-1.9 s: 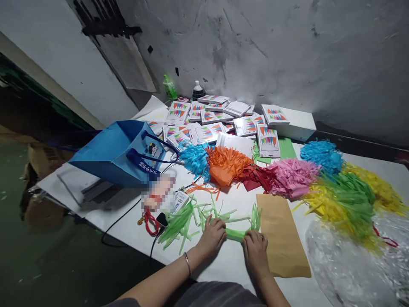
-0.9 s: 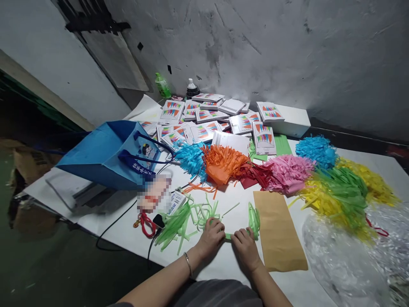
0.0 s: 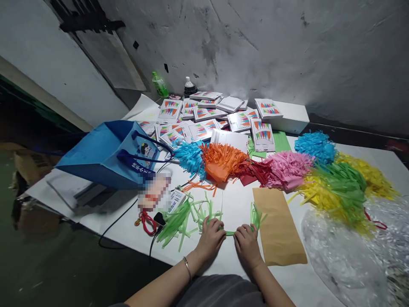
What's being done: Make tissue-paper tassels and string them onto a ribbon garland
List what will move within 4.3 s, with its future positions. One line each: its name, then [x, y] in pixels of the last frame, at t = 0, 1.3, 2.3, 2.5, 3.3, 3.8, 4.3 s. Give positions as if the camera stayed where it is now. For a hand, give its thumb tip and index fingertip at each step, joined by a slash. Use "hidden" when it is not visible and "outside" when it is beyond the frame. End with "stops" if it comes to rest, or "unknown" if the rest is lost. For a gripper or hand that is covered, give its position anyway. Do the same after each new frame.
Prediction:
green tissue tassel: [230, 233] [233, 231] [328, 294] [344, 303] outside outside outside
left hand: [225, 234]/[226, 235] [229, 233]/[231, 236] [339, 278]/[325, 276] [353, 278]/[341, 282] [328, 247]/[326, 251] [326, 250]/[328, 257] [378, 271]/[362, 266]
right hand: [234, 235]/[233, 236] [236, 236]/[232, 235] [329, 278]/[320, 262] [346, 283]/[337, 288] [370, 297]/[358, 303] [365, 299]/[355, 305] [390, 301]/[373, 301]

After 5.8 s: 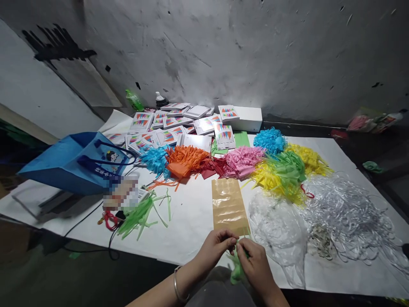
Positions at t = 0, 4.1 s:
left hand: [239, 240]/[238, 242] [222, 196]/[226, 192]

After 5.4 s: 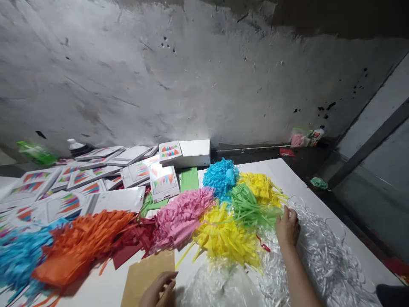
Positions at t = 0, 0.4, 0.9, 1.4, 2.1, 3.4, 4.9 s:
thick stack of yellow fringed tissue: [225, 236] [226, 232] [205, 230] outside outside outside outside
left hand: [176, 279]/[179, 275] [208, 245]/[211, 242] [192, 224]/[188, 233] outside outside outside outside
right hand: [281, 215]/[282, 207] [220, 255]/[216, 248] [247, 266]/[247, 257] outside outside outside outside

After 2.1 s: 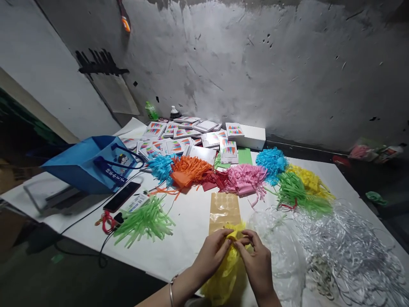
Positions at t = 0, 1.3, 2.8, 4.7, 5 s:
thick stack of yellow fringed tissue: [230, 260] [224, 257] [224, 263] [275, 193] [275, 193]
thin bunch of yellow fringed sheets: hidden hidden hidden [321, 256] [291, 227]
left hand: [230, 239]/[234, 234] [226, 234]/[230, 235] [225, 235]/[227, 238] [275, 195]/[271, 187] [278, 226]/[289, 227]
right hand: [237, 242]/[241, 234] [231, 240]/[234, 246] [236, 242]/[236, 237] [328, 262]/[325, 258] [294, 239]/[287, 230]

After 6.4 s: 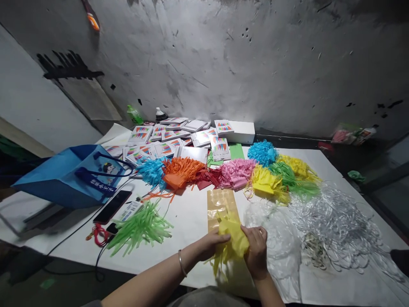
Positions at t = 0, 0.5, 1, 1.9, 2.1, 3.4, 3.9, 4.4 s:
thin bunch of yellow fringed sheets: [233, 238] [237, 235] [206, 233] [209, 233] [209, 234] [208, 234] [204, 236] [204, 237]
left hand: [230, 239]/[237, 237] [228, 251]/[235, 253] [191, 231]/[196, 222] [203, 248]/[208, 247] [204, 236]/[207, 239] [203, 233]/[204, 236] [204, 229]/[203, 228] [205, 233]/[207, 233]
right hand: [246, 238]/[241, 228] [261, 227]/[255, 218] [217, 243]/[212, 241] [216, 247]/[213, 249] [218, 235]/[217, 240] [218, 233]/[217, 235] [212, 233]/[212, 237] [212, 235]/[210, 236]

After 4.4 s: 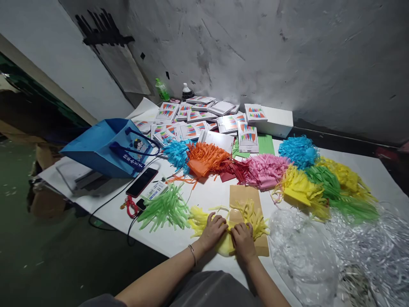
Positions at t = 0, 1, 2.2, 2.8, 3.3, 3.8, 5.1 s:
thin bunch of yellow fringed sheets: [227, 235] [227, 236] [228, 236] [226, 235] [230, 227] [222, 223] [222, 223]
yellow tissue tassel: hidden hidden hidden hidden [286, 230] [296, 280] [306, 305]
left hand: [226, 229]/[228, 229] [225, 228]/[226, 230] [223, 226]/[224, 227] [228, 230]/[227, 232] [223, 234]/[226, 228] [302, 289]/[295, 289] [311, 289]/[307, 292]
right hand: [233, 232]/[231, 233] [232, 229]/[232, 232] [238, 229]/[236, 231] [231, 231]/[229, 234] [303, 237]/[299, 229] [300, 291]/[291, 279] [314, 297]/[307, 298]

